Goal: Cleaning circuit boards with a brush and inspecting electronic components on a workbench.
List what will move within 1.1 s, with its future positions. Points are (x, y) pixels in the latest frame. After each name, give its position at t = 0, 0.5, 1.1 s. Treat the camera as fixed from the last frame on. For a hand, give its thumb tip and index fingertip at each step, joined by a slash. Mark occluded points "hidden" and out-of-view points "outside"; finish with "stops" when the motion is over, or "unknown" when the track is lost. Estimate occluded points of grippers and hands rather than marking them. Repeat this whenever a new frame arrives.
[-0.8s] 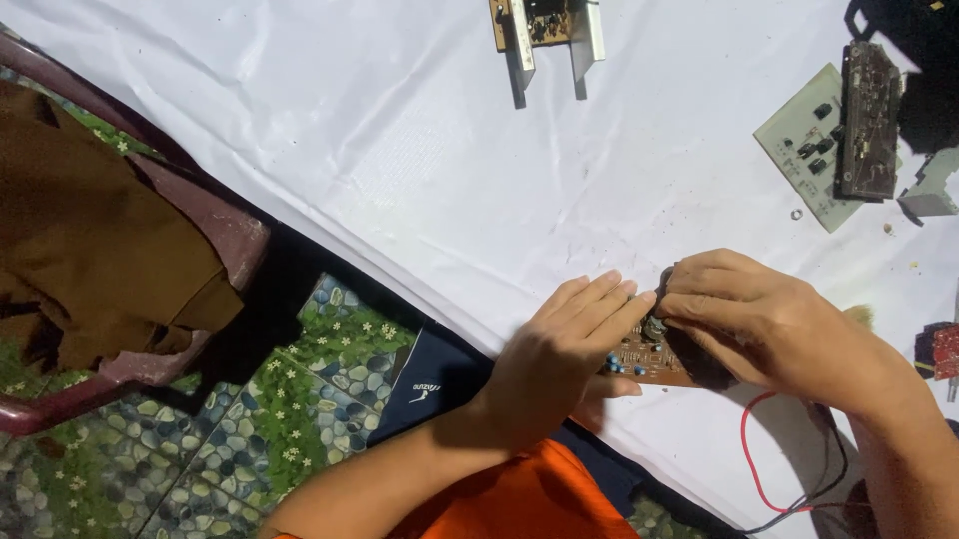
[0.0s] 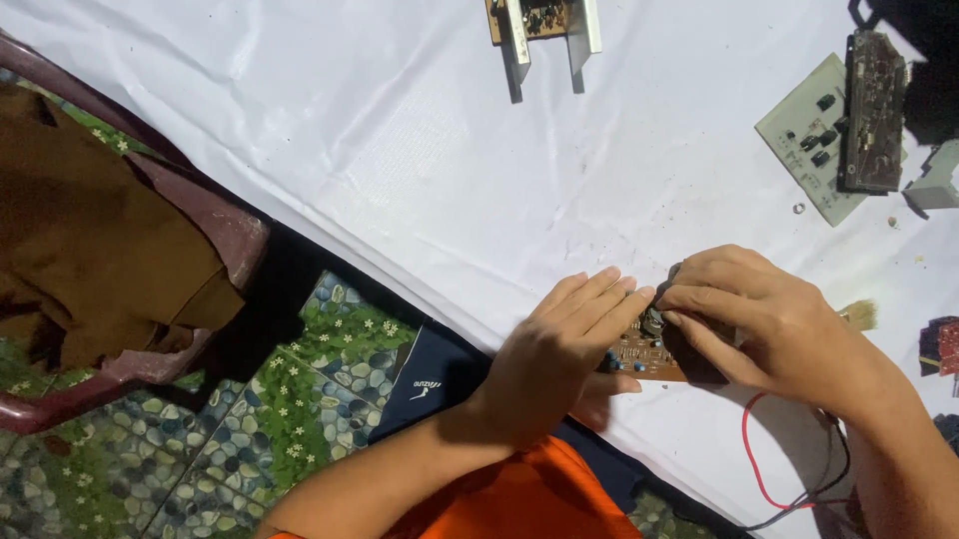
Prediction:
right hand: (679, 320)/(662, 300) (694, 303)/(688, 289) (714, 394)/(711, 370)

